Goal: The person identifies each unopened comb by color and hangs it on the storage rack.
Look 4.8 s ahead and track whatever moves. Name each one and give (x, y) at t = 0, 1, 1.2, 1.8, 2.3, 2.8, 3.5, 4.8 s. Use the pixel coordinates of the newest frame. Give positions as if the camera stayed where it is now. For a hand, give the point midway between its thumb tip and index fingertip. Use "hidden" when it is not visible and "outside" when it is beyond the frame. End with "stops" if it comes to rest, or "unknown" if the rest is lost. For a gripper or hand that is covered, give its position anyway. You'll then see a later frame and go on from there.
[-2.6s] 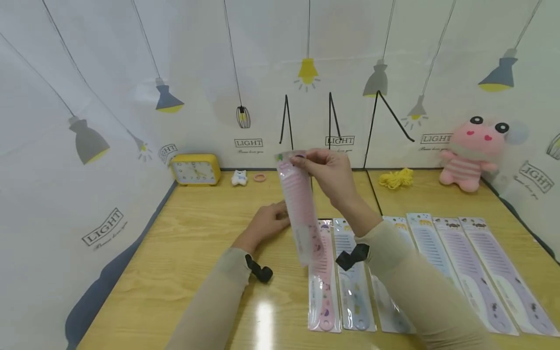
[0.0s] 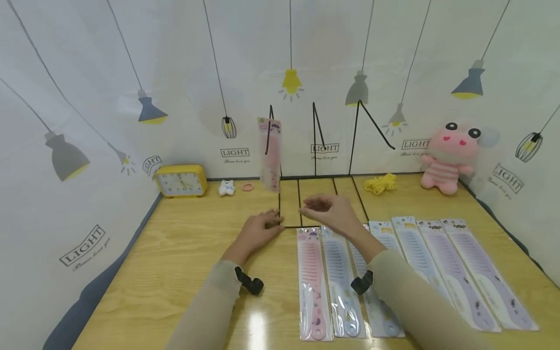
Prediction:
packaged pink comb: (312, 282) (312, 282) (310, 288) (310, 287) (307, 278) (308, 275) (309, 259) (280, 200)
right hand: (301, 207) (305, 236) (305, 238) (306, 235) (309, 221) (312, 217) (315, 203) (275, 156)

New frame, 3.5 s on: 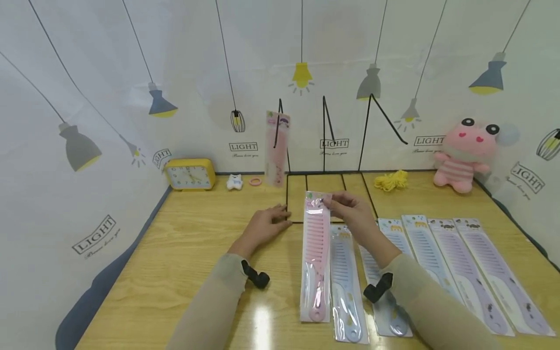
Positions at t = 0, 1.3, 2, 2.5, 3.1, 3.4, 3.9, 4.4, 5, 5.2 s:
packaged pink comb: (316, 256) (289, 196) (288, 192) (291, 177) (283, 157) stops
right hand: (323, 199) (284, 151) (282, 147) (283, 137) (284, 124) (285, 124) (287, 126) (295, 140) (326, 192) (335, 208)

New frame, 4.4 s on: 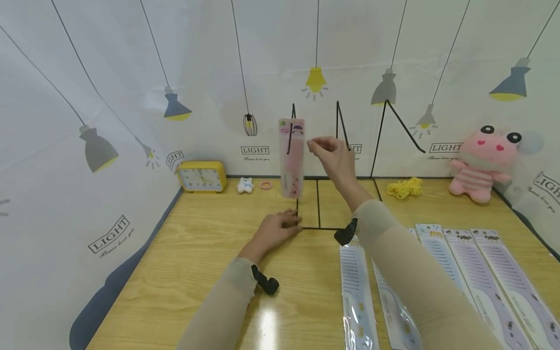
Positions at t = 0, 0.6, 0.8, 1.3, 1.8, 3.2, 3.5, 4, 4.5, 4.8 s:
packaged blue comb: (356, 290) (356, 290) (356, 290) (356, 290) (355, 290) (362, 283) (363, 283) (364, 281) (367, 259) (359, 231)
right hand: (308, 144) (338, 197) (347, 214) (354, 232) (352, 236) (357, 223) (359, 223) (360, 221) (363, 196) (364, 181)

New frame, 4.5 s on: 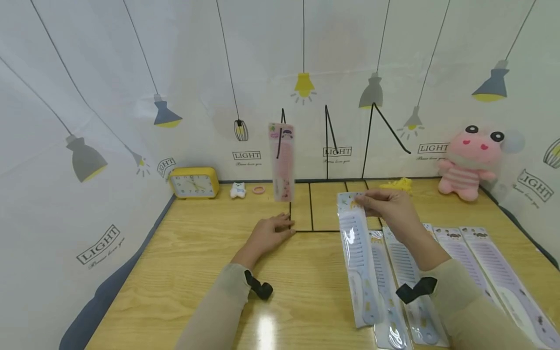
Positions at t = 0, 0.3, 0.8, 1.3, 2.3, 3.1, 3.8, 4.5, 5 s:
packaged blue comb: (359, 260) (349, 232) (335, 203) (334, 196) (332, 164) (328, 159) stops
right hand: (353, 198) (353, 182) (345, 160) (341, 153) (334, 130) (341, 138) (359, 201) (369, 234) (370, 234)

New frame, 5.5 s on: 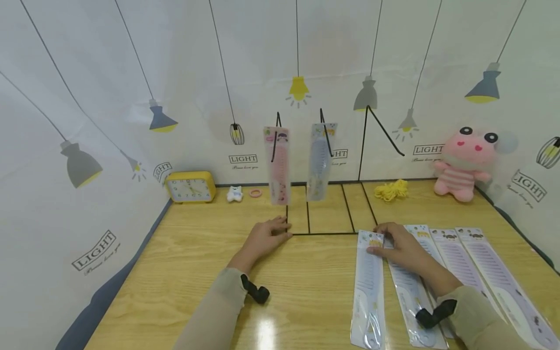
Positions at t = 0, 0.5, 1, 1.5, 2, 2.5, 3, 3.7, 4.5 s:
packaged blue comb: (368, 289) (367, 289) (367, 283) (368, 281) (365, 266) (342, 223) (334, 210) (328, 199) (326, 166)
right hand: (368, 239) (371, 233) (373, 228) (375, 225) (372, 207) (355, 177) (346, 165) (337, 157) (331, 134)

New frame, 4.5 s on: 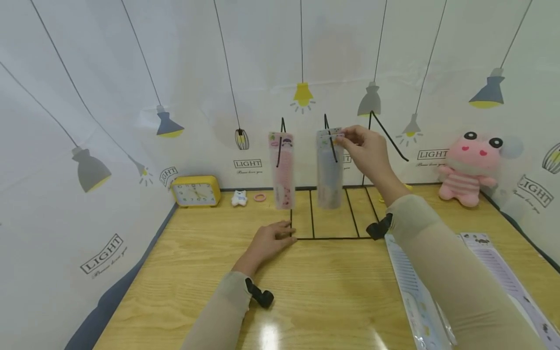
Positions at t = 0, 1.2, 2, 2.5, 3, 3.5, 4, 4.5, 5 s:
packaged blue comb: (413, 294) (413, 294) (413, 294) (413, 294) (412, 294) (391, 285) (390, 281) (391, 272) (389, 274)
right hand: (335, 138) (388, 200) (405, 229) (401, 232) (398, 236) (401, 237) (403, 232) (410, 225) (403, 221)

